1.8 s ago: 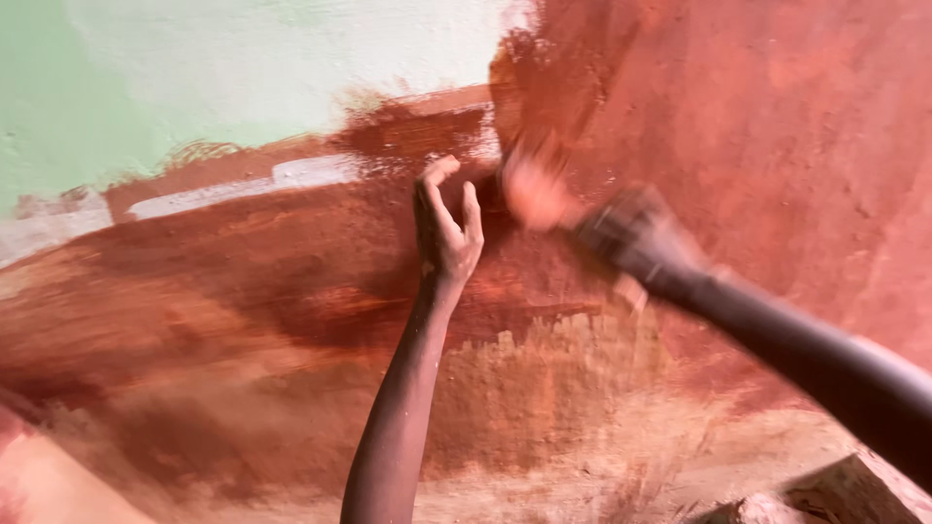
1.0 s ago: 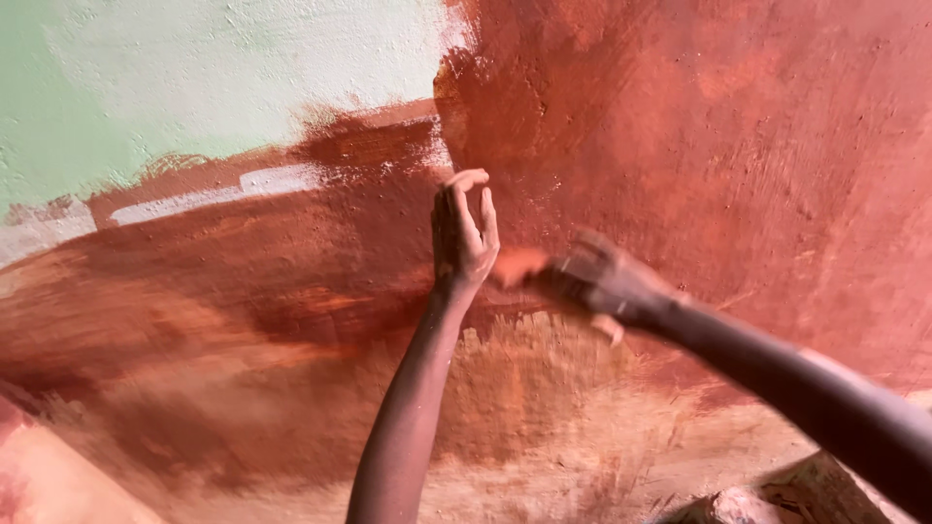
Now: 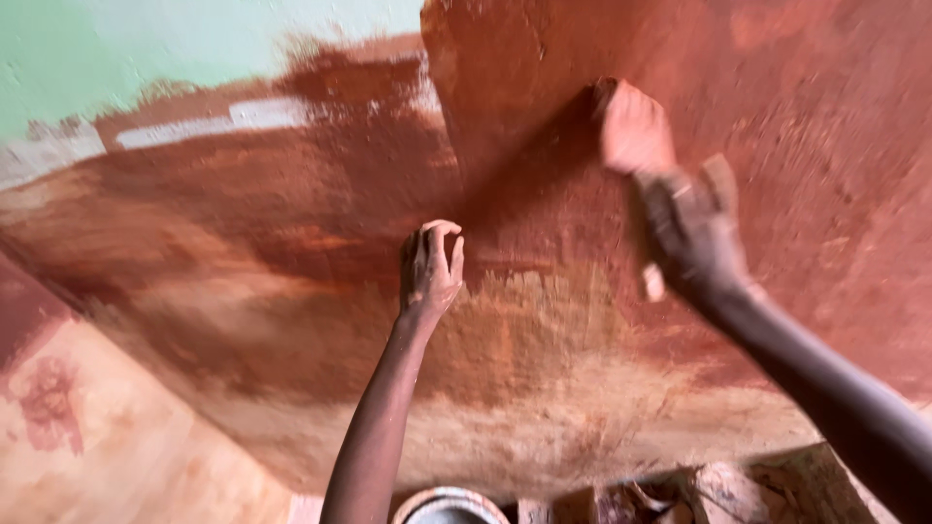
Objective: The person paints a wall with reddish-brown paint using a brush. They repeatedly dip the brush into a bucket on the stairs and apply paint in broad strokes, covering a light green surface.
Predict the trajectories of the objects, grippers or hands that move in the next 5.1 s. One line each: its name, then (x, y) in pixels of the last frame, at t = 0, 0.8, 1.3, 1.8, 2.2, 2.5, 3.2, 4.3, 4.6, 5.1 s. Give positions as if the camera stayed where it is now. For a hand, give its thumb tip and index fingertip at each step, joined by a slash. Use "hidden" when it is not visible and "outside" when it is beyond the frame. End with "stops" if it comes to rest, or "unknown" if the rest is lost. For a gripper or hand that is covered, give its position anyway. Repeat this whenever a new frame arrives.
wide paintbrush coated in reddish-brown paint: (641, 167) (588, 329) (613, 318) (643, 324) (594, 365) (643, 348) (600, 343) (662, 365) (577, 387) (625, 372)
left hand: (461, 239)/(453, 227) (504, 321)/(501, 303) (496, 362)/(495, 346) (512, 353)/(502, 324) (514, 347)/(504, 320) (518, 347)/(508, 324) (526, 318)/(522, 291) (528, 374)/(519, 313) (540, 377)/(519, 319) (535, 371)/(517, 318)
right hand: (671, 248)/(635, 193) (639, 383)/(594, 354) (603, 353)/(592, 322) (606, 370)/(606, 349) (586, 398)/(581, 378) (632, 364)/(637, 347) (625, 357)/(606, 349) (648, 379)/(661, 367) (586, 405)/(583, 389) (615, 390)/(620, 378)

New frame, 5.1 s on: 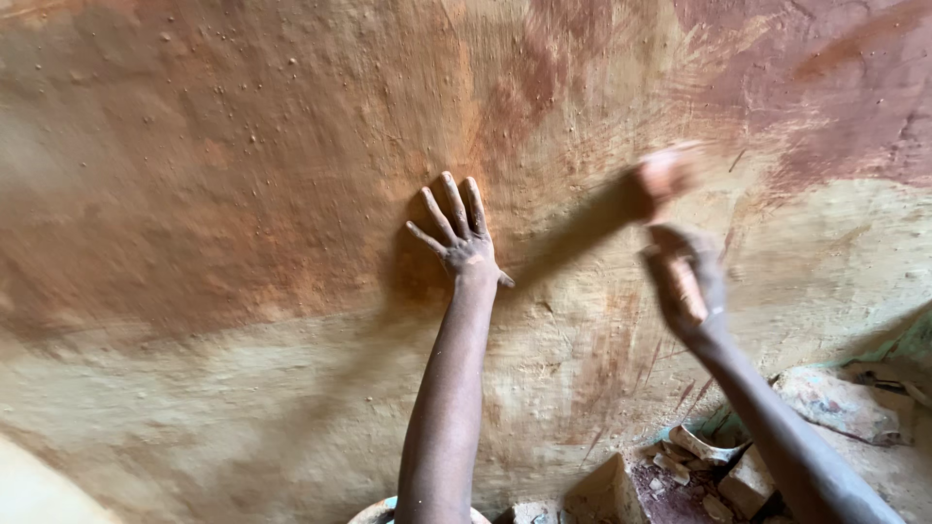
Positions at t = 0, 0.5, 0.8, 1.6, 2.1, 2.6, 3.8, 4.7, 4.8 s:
wide paintbrush coated in reddish-brown paint: (663, 211) (773, 166) (638, 233) (768, 246) outside hidden hidden hidden hidden
left hand: (509, 279)/(465, 175) (513, 278)/(461, 174) (512, 270)/(464, 172) (611, 244)/(628, 131) outside unknown
right hand: (651, 249)/(655, 229) (734, 204)/(753, 194) (632, 263)/(650, 243) (800, 255)/(798, 253) outside unknown

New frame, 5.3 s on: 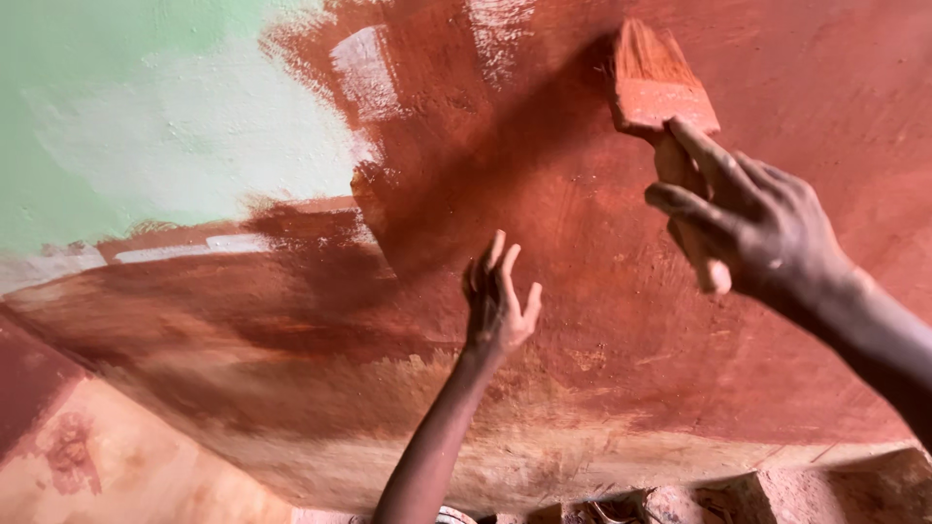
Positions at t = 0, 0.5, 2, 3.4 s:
wide paintbrush coated in reddish-brown paint: (667, 128) (574, 230) (492, 245) (718, 253)
left hand: (538, 287)/(509, 246) (600, 316)/(558, 258) (504, 311)/(489, 295) (709, 306)/(719, 294)
right hand: (675, 212)/(650, 185) (577, 301)/(565, 239) (702, 206)/(718, 166) (733, 227)/(769, 120)

